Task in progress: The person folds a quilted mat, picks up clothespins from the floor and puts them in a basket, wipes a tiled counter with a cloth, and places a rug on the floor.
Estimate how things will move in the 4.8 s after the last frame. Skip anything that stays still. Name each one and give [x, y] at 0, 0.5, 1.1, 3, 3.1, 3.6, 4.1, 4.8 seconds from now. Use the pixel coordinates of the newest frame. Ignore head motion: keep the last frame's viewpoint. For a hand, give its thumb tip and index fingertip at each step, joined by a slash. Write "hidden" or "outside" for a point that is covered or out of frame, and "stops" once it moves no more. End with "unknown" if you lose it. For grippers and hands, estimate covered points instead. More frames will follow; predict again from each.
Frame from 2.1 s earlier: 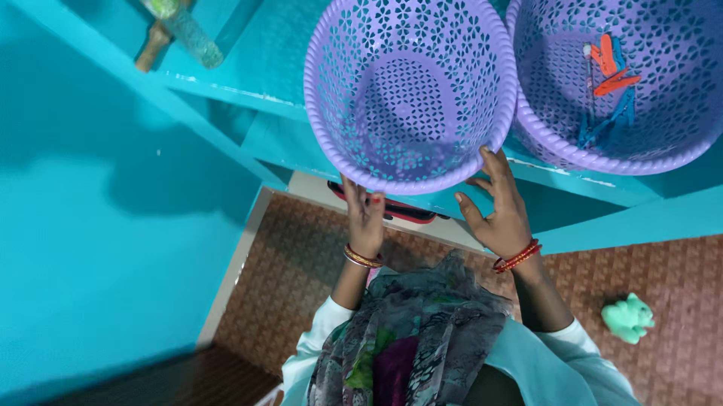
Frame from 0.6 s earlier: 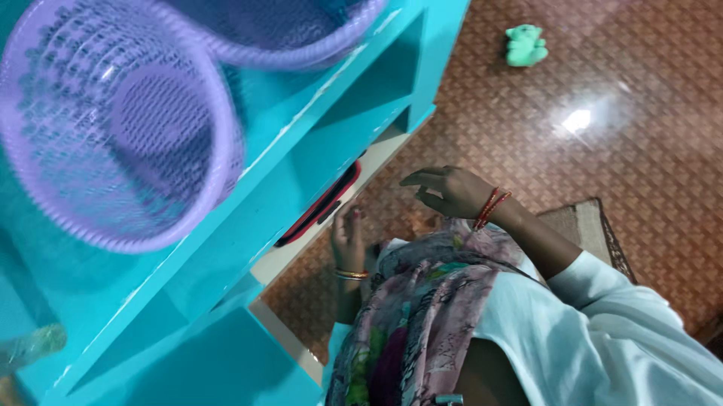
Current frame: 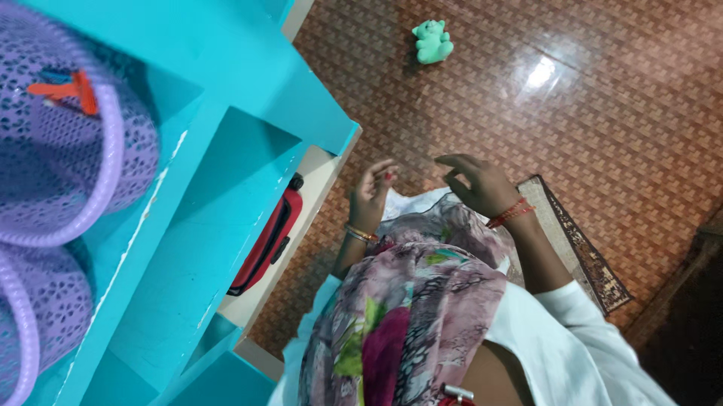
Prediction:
green teddy bear: [432, 42] [432, 42] [432, 42] [653, 31] [656, 35] outside outside outside
left hand: [387, 175]/[388, 162] [492, 104]/[497, 92] outside [644, 31]/[621, 32] [640, 47]/[610, 57] outside/[710, 41] outside outside
right hand: [447, 181]/[439, 161] [541, 134]/[543, 115] outside [672, 24]/[668, 12] [689, 27]/[684, 16] outside outside outside

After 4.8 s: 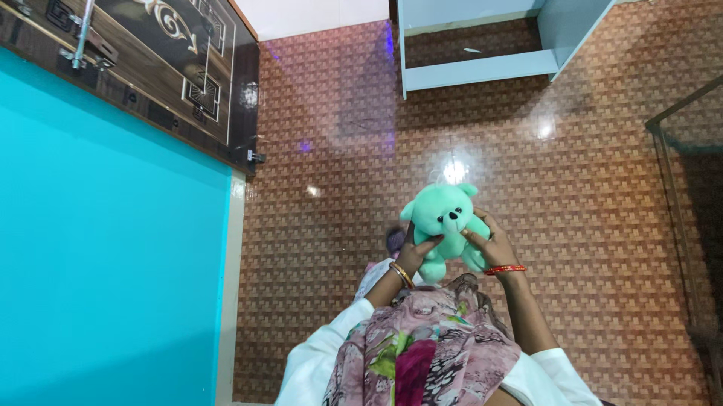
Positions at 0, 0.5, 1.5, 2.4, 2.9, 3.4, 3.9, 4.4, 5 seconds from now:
green teddy bear: [445, 229] [441, 137] [429, 30] [351, 14] outside outside outside outside outside
left hand: [441, 240]/[434, 220] [428, 139]/[426, 129] [428, 15]/[418, 20] outside outside outside outside outside outside
right hand: [463, 234]/[468, 214] [471, 144]/[477, 128] outside outside outside outside outside outside outside

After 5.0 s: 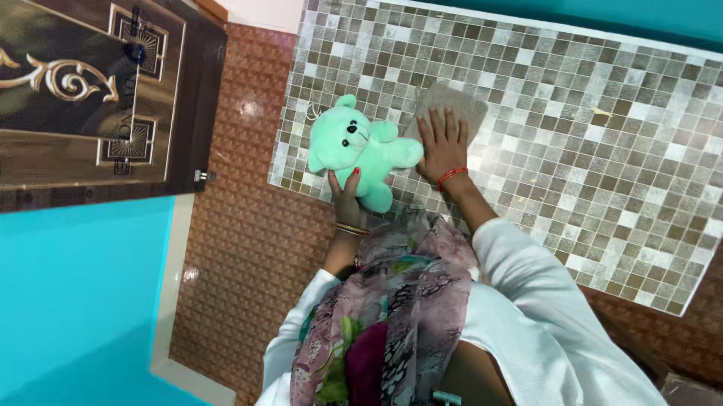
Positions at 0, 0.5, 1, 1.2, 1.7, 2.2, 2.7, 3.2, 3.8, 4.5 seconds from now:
green teddy bear: [359, 150] [300, 146] [231, 151] [217, 157] [273, 171] [369, 175] [370, 164] [329, 189] [410, 170] [377, 177]
grey-beige wiping cloth: [448, 116] [502, 86] [350, 21] [309, 63] [328, 147] [611, 175] [545, 190] [391, 170] [631, 264] [682, 259]
left hand: [356, 173]/[336, 159] [296, 167]/[284, 155] [231, 170]/[219, 160] [221, 179]/[208, 173] [276, 191]/[259, 185] [369, 205]/[363, 192] [363, 194]/[351, 180] [330, 211]/[312, 200] [398, 194]/[381, 173] [372, 200]/[353, 180]
right hand: [420, 151]/[422, 116] [481, 89]/[502, 63] [337, 42]/[342, 8] [303, 90]/[295, 60] [335, 185]/[325, 165] [588, 177]/[618, 154] [516, 188]/[548, 169] [383, 213]/[369, 193] [598, 249]/[637, 242] [660, 242]/[703, 243]

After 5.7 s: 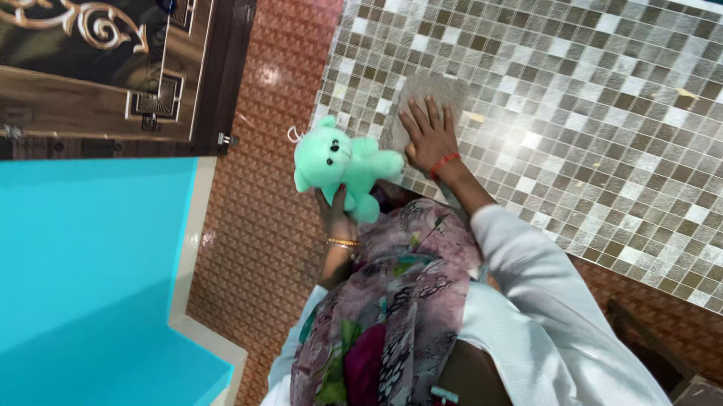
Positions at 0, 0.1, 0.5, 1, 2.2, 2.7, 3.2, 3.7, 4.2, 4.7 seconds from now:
green teddy bear: [345, 166] [331, 160] [260, 137] [270, 132] [558, 86] [563, 91] [540, 101] stops
grey-beige wiping cloth: [428, 107] [424, 135] [406, 124] [356, 114] [349, 131] [349, 131] [349, 131] [353, 124] [327, 107] [325, 133]
left hand: [343, 190]/[321, 177] [332, 182]/[313, 168] [274, 156]/[264, 145] [282, 149]/[280, 133] [514, 134]/[499, 91] [511, 140]/[495, 92] [468, 159]/[452, 123] [384, 143]/[357, 115] [344, 142]/[331, 108] [334, 168]/[326, 138]
right hand: [412, 145]/[404, 113] [415, 166]/[403, 135] [397, 147]/[394, 116] [363, 142]/[357, 119] [556, 118]/[584, 105] [550, 139]/[591, 106] [574, 163]/[590, 160] [419, 164]/[412, 146] [339, 154]/[325, 126] [333, 169]/[331, 155]

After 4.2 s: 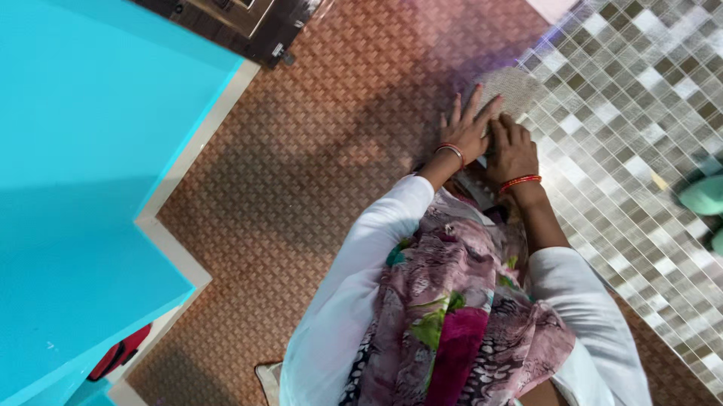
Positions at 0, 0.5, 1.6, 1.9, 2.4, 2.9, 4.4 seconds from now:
grey-beige wiping cloth: [502, 96] [482, 122] outside [459, 398] outside outside outside
left hand: [484, 138]/[499, 98] [462, 161]/[482, 129] [474, 376]/[500, 386] [460, 382]/outside outside outside outside
right hand: [490, 153]/[495, 117] [477, 166]/[483, 151] [464, 392]/[472, 396] [450, 404]/outside outside outside outside

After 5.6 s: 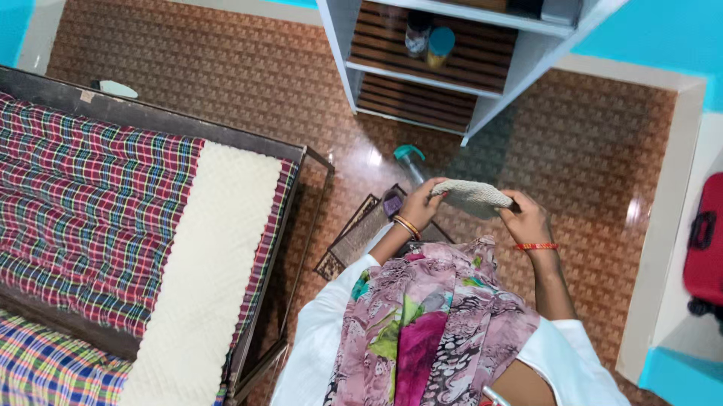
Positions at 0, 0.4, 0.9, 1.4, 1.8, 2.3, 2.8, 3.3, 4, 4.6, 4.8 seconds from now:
grey-beige wiping cloth: [472, 196] [447, 102] outside outside outside hidden hidden hidden hidden hidden hidden
clear bottle with teal lid: [411, 164] [411, 164] [411, 164] [411, 164] [411, 164] [411, 164] [411, 164] [433, 174] [431, 190] [385, 272] [386, 324]
left hand: [442, 195]/[445, 180] [409, 111]/[412, 96] outside [465, 33]/outside [455, 148]/[437, 144] [448, 199]/[437, 202] [435, 185]/[421, 190] [446, 177]/[438, 191] [457, 200]/[433, 208] [407, 270]/[394, 270] [392, 327]/[385, 329]
right hand: [501, 207]/[502, 192] [481, 107]/[478, 90] outside [474, 12]/outside [467, 109]/[451, 106] [460, 160]/[447, 157] [444, 163]/[433, 160] [449, 175]/[446, 171] [440, 173]/[427, 171] [387, 259]/[380, 257] [398, 317]/[394, 312]

